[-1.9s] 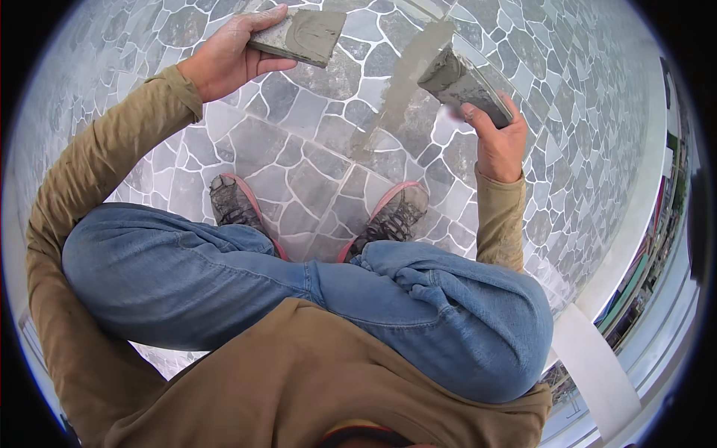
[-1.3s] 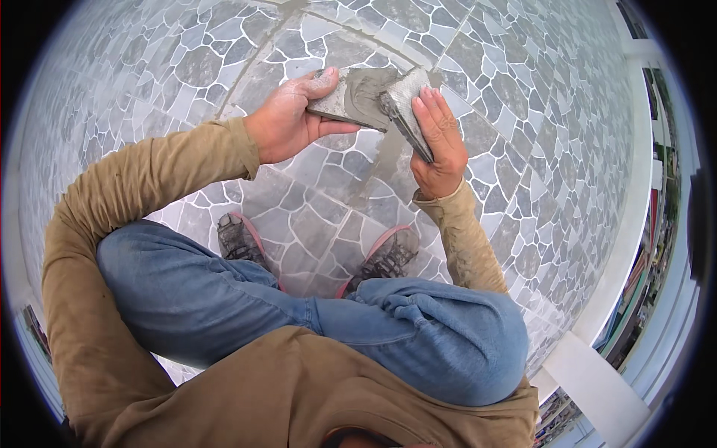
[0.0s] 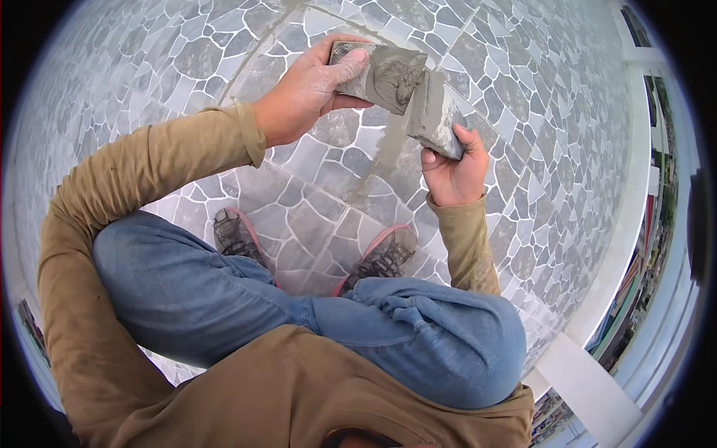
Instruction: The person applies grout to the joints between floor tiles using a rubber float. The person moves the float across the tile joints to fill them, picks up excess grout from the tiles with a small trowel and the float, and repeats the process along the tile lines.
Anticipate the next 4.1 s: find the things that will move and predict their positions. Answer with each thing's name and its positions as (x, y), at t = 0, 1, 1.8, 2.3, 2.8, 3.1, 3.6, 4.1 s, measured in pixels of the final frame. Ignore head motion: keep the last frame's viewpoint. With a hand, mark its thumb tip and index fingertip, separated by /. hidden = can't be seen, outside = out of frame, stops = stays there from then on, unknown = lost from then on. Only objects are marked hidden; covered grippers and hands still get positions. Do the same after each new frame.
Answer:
grout-covered rectangular rubber float: (378, 74) (325, 96) (479, 157) (454, 149) (449, 139) (448, 147) (455, 159) (450, 137)
grout-covered rectangular rubber float: (438, 114) (360, 225) (476, 178) (497, 189) (493, 173) (483, 168) (498, 179) (496, 199)
left hand: (361, 50)/(373, 50) (311, 55)/(329, 58) (464, 171)/(480, 143) (423, 161)/(456, 159) (433, 115)/(446, 125) (434, 122)/(445, 129) (445, 134)/(458, 145) (441, 112)/(451, 123)
right hand: (463, 128)/(450, 115) (368, 243)/(354, 224) (495, 189)/(484, 177) (513, 196)/(505, 186) (487, 188)/(502, 162) (482, 189)/(491, 162) (490, 201)/(505, 183) (488, 222)/(495, 199)

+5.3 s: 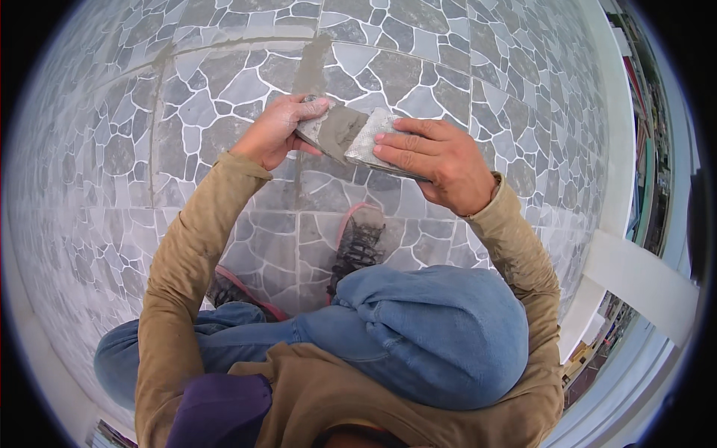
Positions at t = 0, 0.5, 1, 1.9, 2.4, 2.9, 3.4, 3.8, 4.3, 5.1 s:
grout-covered rectangular rubber float: (330, 129) (226, 108) (134, 119) (130, 122) (135, 119) (138, 116) (151, 111) (215, 135) (171, 105) (129, 106)
grout-covered rectangular rubber float: (387, 146) (490, 77) (462, 69) (458, 57) (487, 78) (434, 70) (431, 60) (262, 103) (395, 79) (385, 74)
left hand: (323, 96)/(333, 105) (213, 71)/(231, 83) (109, 102)/(131, 97) (104, 110)/(127, 101) (102, 120)/(119, 102) (108, 115)/(127, 102) (120, 105)/(143, 101) (197, 94)/(214, 107) (148, 81)/(170, 86) (108, 97)/(128, 90)
right hand: (422, 160)/(386, 146) (491, 90)/(491, 76) (469, 90)/(464, 70) (459, 72)/(459, 55) (484, 83)/(487, 79) (440, 85)/(434, 66) (422, 68)/(430, 65) (310, 110)/(258, 89) (412, 90)/(402, 74) (398, 84)/(390, 60)

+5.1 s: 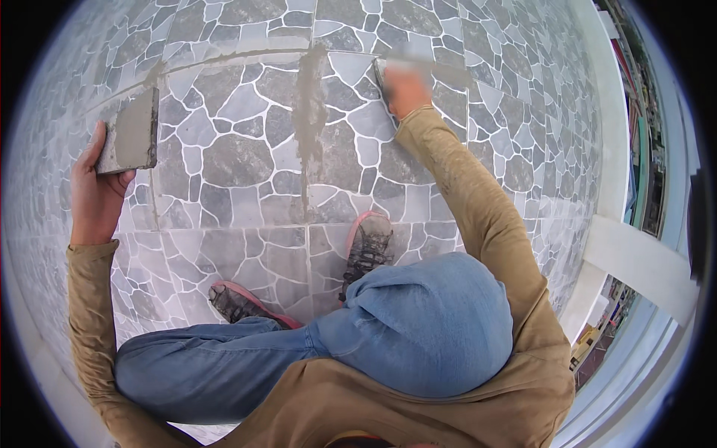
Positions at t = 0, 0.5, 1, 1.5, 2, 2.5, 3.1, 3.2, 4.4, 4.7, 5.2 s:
grout-covered rectangular rubber float: (129, 134) (102, 152) (109, 139) (88, 156) (71, 180) (82, 147) (73, 150) (84, 148) (83, 157) (78, 164) (78, 182)
grout-covered rectangular rubber float: (383, 81) (404, 57) (358, 50) (338, 70) (434, 45) (296, 35) (341, 67) (344, 47) (438, 69) (467, 74) (487, 81)
left hand: (105, 127)/(125, 117) (80, 155)/(95, 138) (86, 146)/(101, 129) (66, 160)/(83, 146) (54, 196)/(62, 174) (61, 163)/(72, 139) (57, 173)/(69, 151) (62, 163)/(75, 143) (66, 176)/(68, 157) (66, 181)/(65, 163) (78, 212)/(70, 189)
right hand: (397, 90)/(388, 67) (412, 73)/(412, 59) (365, 58)/(374, 53) (350, 79)/(339, 61) (421, 58)/(429, 54) (308, 46)/(314, 41) (358, 75)/(339, 59) (365, 59)/(341, 46) (454, 80)/(442, 58) (470, 100)/(465, 75) (484, 85)/(488, 82)

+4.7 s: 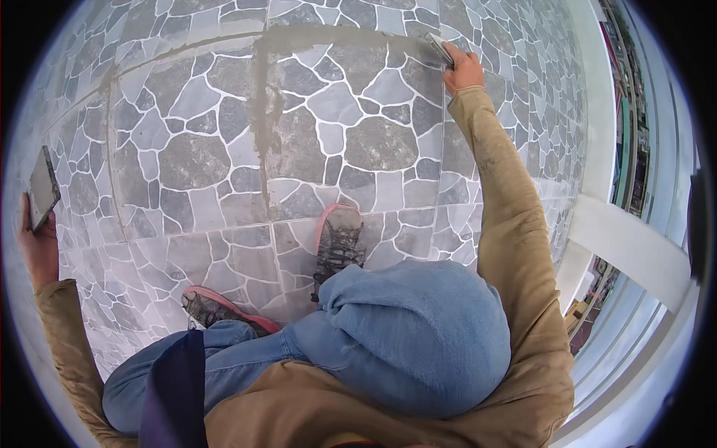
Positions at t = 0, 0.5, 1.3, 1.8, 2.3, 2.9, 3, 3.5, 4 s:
grout-covered rectangular rubber float: (43, 188) (46, 205) (37, 210) (34, 216) (38, 205) (38, 202) (36, 198) (36, 210) (36, 221)
grout-covered rectangular rubber float: (440, 50) (463, 58) (411, 15) (309, 65) (305, 35) (319, 23) (302, 19) (282, 30) (418, 47)
left hand: (34, 209)/(32, 190) (49, 237)/(40, 214) (30, 233)/(27, 211) (27, 238)/(25, 216) (27, 224)/(29, 206) (28, 225)/(27, 206) (27, 223)/(25, 203) (24, 229)/(26, 212) (25, 233)/(30, 220)
right hand: (444, 78)/(438, 51) (459, 61)/(463, 58) (412, 15)/(407, 12) (331, 68)/(313, 50) (354, 33)/(309, 36) (369, 29)/(335, 10) (344, 28)/(311, 12) (314, 31)/(280, 29) (451, 57)/(413, 48)

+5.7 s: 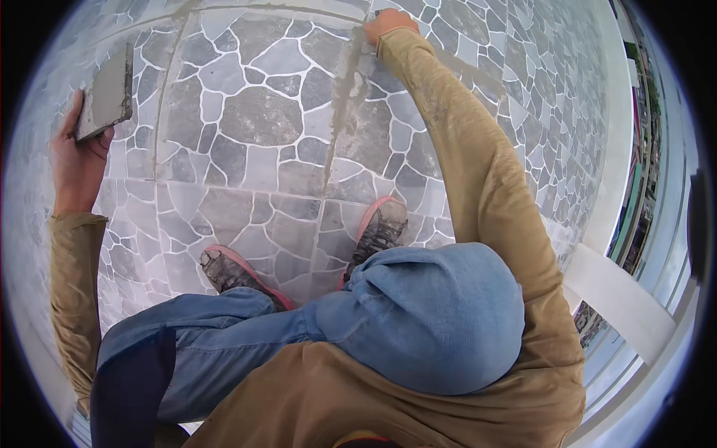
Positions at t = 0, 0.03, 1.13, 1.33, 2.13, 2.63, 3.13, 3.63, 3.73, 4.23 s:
grout-covered rectangular rubber float: (106, 94) (110, 88) outside outside outside outside outside outside outside (353, 1)
grout-covered rectangular rubber float: (375, 15) (366, 13) (381, 14) (395, 31) (451, 59) (508, 96) (427, 48) (495, 97) (491, 105) (454, 77)
left hand: (79, 108)/(91, 86) (82, 101)/(97, 82) outside outside outside outside outside outside outside outside
right hand: (380, 28)/(389, 26) (370, 25)/(379, 23) (398, 24)/(382, 11) (412, 39)/(392, 29) (471, 73)/(445, 59) (510, 104)/(510, 100) (428, 61)/(431, 61) (501, 117)/(502, 92) (497, 123)/(496, 97) (462, 91)/(462, 78)

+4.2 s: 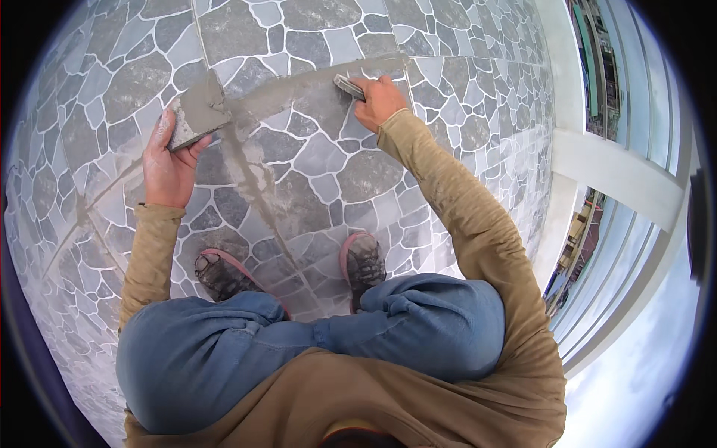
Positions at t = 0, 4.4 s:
grout-covered rectangular rubber float: (350, 87) (352, 69)
right hand: (366, 100)/(358, 82) (363, 80)/(360, 70)

